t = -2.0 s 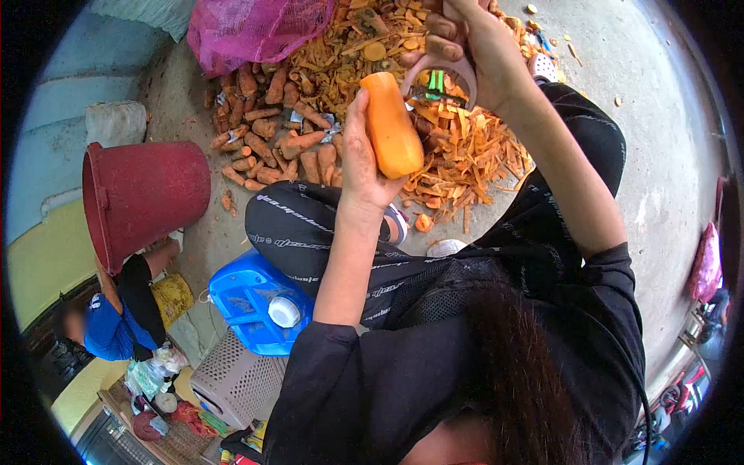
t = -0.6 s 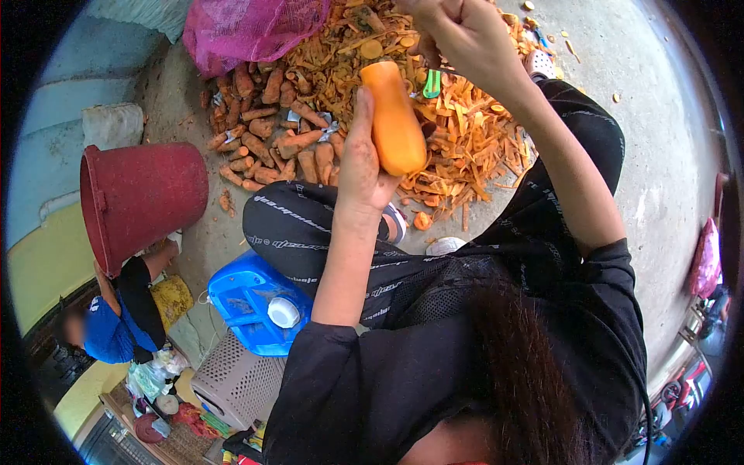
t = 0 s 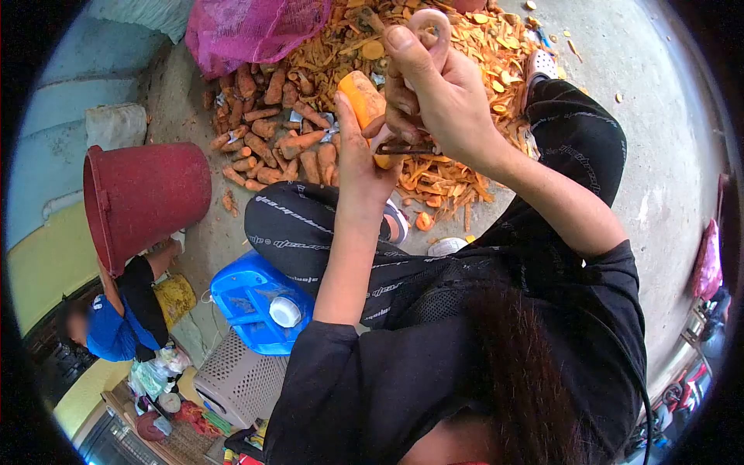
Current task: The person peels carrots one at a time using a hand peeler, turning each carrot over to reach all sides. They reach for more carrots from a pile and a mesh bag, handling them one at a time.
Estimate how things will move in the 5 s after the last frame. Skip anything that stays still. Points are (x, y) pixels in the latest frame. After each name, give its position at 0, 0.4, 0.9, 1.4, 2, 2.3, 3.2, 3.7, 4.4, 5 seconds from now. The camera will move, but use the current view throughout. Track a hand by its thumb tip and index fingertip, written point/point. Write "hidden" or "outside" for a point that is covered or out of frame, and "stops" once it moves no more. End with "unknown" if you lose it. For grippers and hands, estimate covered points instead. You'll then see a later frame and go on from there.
thick blunt carrot: (367, 113) (370, 114) (367, 120) (371, 112) (367, 111) (373, 113) (378, 115) (388, 125) (405, 134) (391, 124)
pink hand peeler: (414, 93) (414, 96) (422, 43) (406, 88) (407, 95) (406, 86) (416, 87) (410, 55) (418, 81) (419, 66)
left hand: (334, 98)/(395, 94) (339, 100)/(395, 93) (327, 103)/(357, 88) (334, 103)/(399, 96) (329, 109)/(395, 98) (329, 102)/(385, 86) (338, 98)/(401, 96) (346, 98)/(380, 85) (365, 100)/(404, 92) (353, 96)/(393, 83)
right hand: (401, 32)/(400, 77) (398, 40)/(404, 82) outside/(453, 4) (382, 31)/(399, 62) (385, 26)/(394, 64) (384, 10)/(396, 42) (402, 13)/(409, 44) outside/(422, 28) outside/(405, 36) outside/(413, 21)

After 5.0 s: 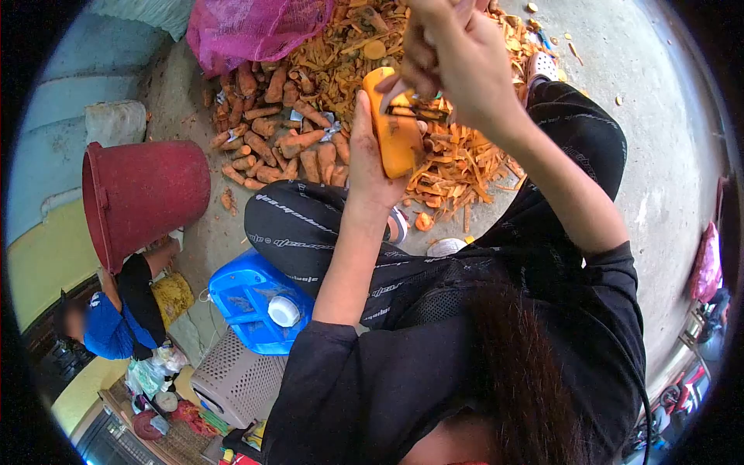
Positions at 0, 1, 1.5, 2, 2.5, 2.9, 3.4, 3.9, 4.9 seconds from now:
thick blunt carrot: (394, 123) (411, 132) (387, 117) (363, 116) (357, 116) (376, 113) (377, 112) (435, 140) (394, 117)
pink hand peeler: (425, 65) (453, 22) (435, 11) (443, 12) (444, 17) (416, 87) (420, 86) (423, 24) (437, 92)
left hand: (356, 94)/(396, 82) (374, 101)/(414, 96) (357, 97)/(375, 84) (319, 99)/(356, 84) (314, 99)/(347, 90) (338, 102)/(381, 88) (341, 98)/(385, 84) (396, 108)/(444, 116) (365, 98)/(404, 84)
right hand: outside/(420, 20) outside (391, 62)/(404, 15) (419, 19)/(430, 5) (391, 41)/(398, 5) (412, 10)/(400, 70) outside/(406, 55) outside (411, 20)/(422, 73)

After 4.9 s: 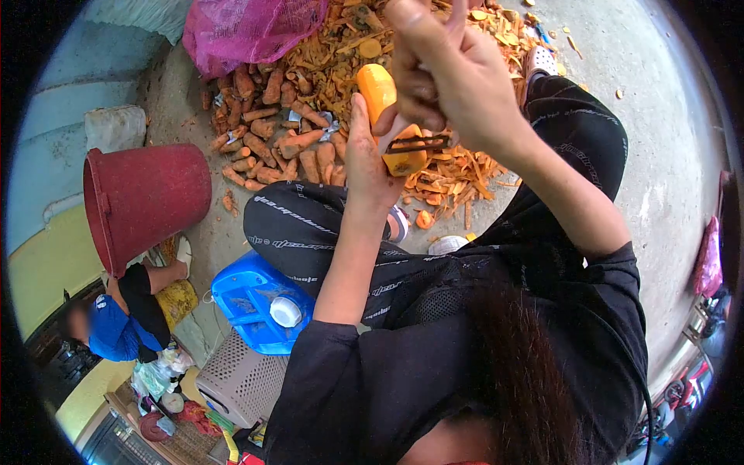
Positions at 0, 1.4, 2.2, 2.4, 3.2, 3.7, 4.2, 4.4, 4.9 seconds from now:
thick blunt carrot: (387, 116) (388, 125) (367, 124) (402, 160) hidden hidden hidden hidden hidden
pink hand peeler: (424, 91) (439, 20) (397, 109) (424, 126) (411, 55) (405, 32) (396, 43) (402, 53) (406, 54)
left hand: (357, 98)/(396, 83) (341, 93)/(401, 83) (318, 93)/(341, 93) (283, 113)/(292, 112) (171, 142)/(171, 129) (251, 140)/(251, 147) (237, 118)/(222, 121) (240, 112)/(229, 110) (202, 122)/(210, 118)
right hand: (395, 19)/(409, 72) outside/(420, 7) (385, 153)/(408, 121) (425, 173)/(452, 148) (399, 27)/(421, 27) (403, 42)/(421, 36) (403, 27)/(412, 34) (412, 42)/(418, 44) (415, 45)/(440, 45)

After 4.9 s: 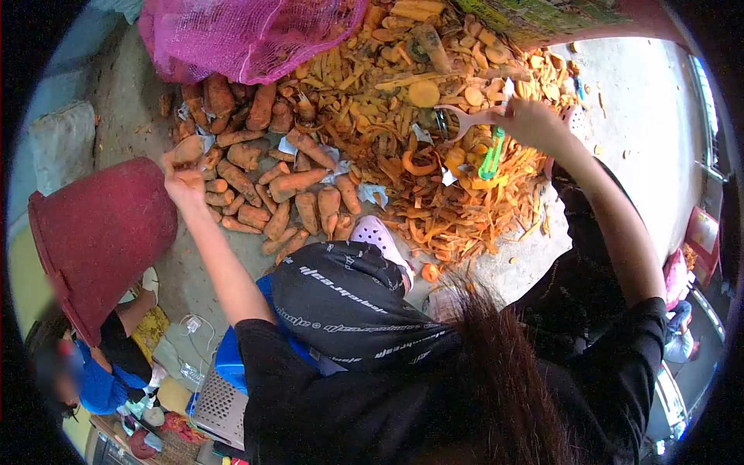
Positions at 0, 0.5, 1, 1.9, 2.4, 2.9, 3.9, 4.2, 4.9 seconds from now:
tapered carrot: (186, 151) (269, 165) (350, 282) (469, 256) (472, 260) (452, 251) (448, 255) (447, 237) (430, 231)
green-handled knife: (494, 149) (505, 158) (580, 144) (567, 374) (568, 382) (558, 408) (564, 450) (559, 456) (630, 255)
left hand: (165, 159)/(175, 150) (235, 130)/(265, 121) (316, 264)/(360, 206) (444, 245)/(472, 222) (426, 258)/(470, 235) (398, 249)/(447, 227) (376, 271)/(445, 234) (367, 250)/(434, 222) (399, 219)/(430, 206)
right hand: (490, 116)/(513, 117) (490, 152)/(496, 154) (568, 143)/(566, 137) (481, 345)/(536, 277) (481, 331)/(532, 261) (468, 336)/(505, 271) (478, 337)/(489, 279) (470, 323)/(491, 271) (578, 115)/(568, 101)

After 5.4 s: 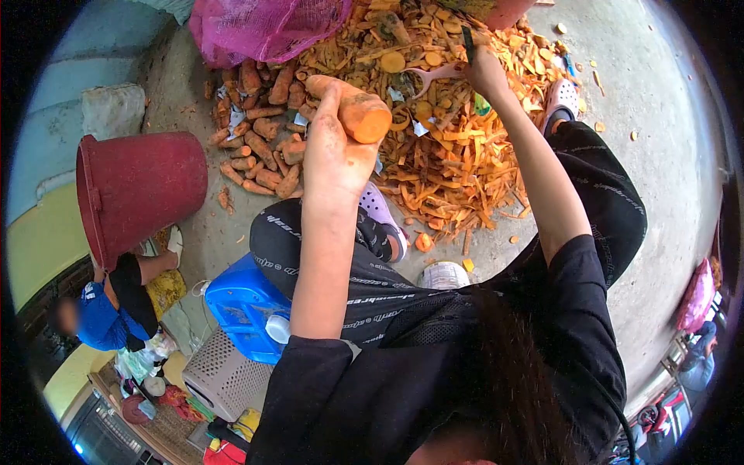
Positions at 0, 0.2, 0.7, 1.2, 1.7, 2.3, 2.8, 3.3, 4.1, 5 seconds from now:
pink hand peeler: (434, 76) (434, 76) (433, 82) (435, 26) (528, 177) (511, 243) (530, 236) (530, 173) (501, 127) (547, 292)
tapered carrot: (351, 107) (363, 106) (361, 107) (359, 105) (408, 126) (425, 139) (425, 132) (446, 149) (393, 105) (404, 128)
green-handled knife: (473, 64) (516, 78) stops
left hand: (328, 86)/(343, 85) (344, 82)/(354, 82) (341, 83)/(350, 82) (325, 84)/(348, 79) (390, 93)/(405, 90) (410, 100)/(422, 96) (394, 93)/(424, 86) (412, 101)/(455, 96) (364, 93)/(400, 85) (369, 101)/(419, 103)
right hand: (467, 65)/(476, 51) (455, 73)/(446, 47) (451, 92)/(451, 79) outside (527, 8)/outside (473, 52)/(466, 44) (499, 32)/(493, 35) (498, 21)/(488, 22) (411, 153)/(458, 69) (523, 97)/(486, 76)

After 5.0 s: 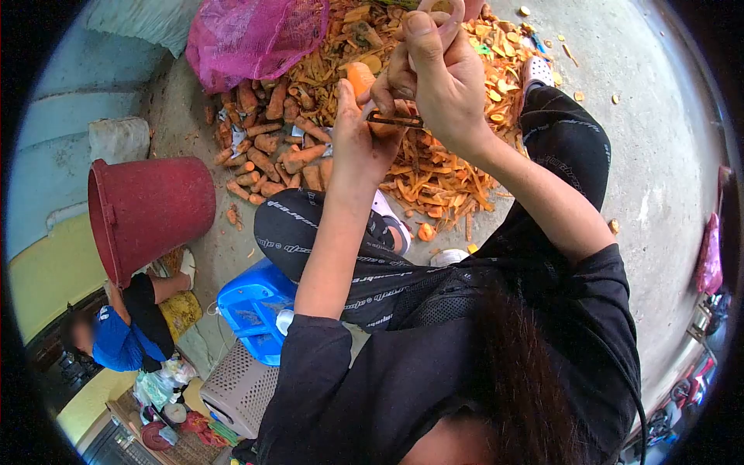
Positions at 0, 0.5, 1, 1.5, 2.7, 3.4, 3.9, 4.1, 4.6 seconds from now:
pink hand peeler: (413, 72) (406, 76) (406, 79) (413, 76) (451, 43) (408, 70) (444, 13) (451, 22) hidden
tapered carrot: (372, 99) (370, 91) (375, 90) (385, 101) (379, 100) (392, 107) (415, 111) (405, 105) (392, 100)
left hand: (340, 82)/(380, 77) (344, 79)/(375, 87) (341, 79)/(380, 73) (352, 79)/(384, 66) (345, 78)/(383, 72) (358, 86)/(392, 73) (383, 86)/(423, 93) (374, 84)/(408, 83) (358, 76)/(397, 71)
right hand: (419, 25)/(405, 29) (404, 9)/(397, 32) (400, 10)/(395, 32) (407, 3)/(404, 23) outside outside/(401, 19) outside outside outside

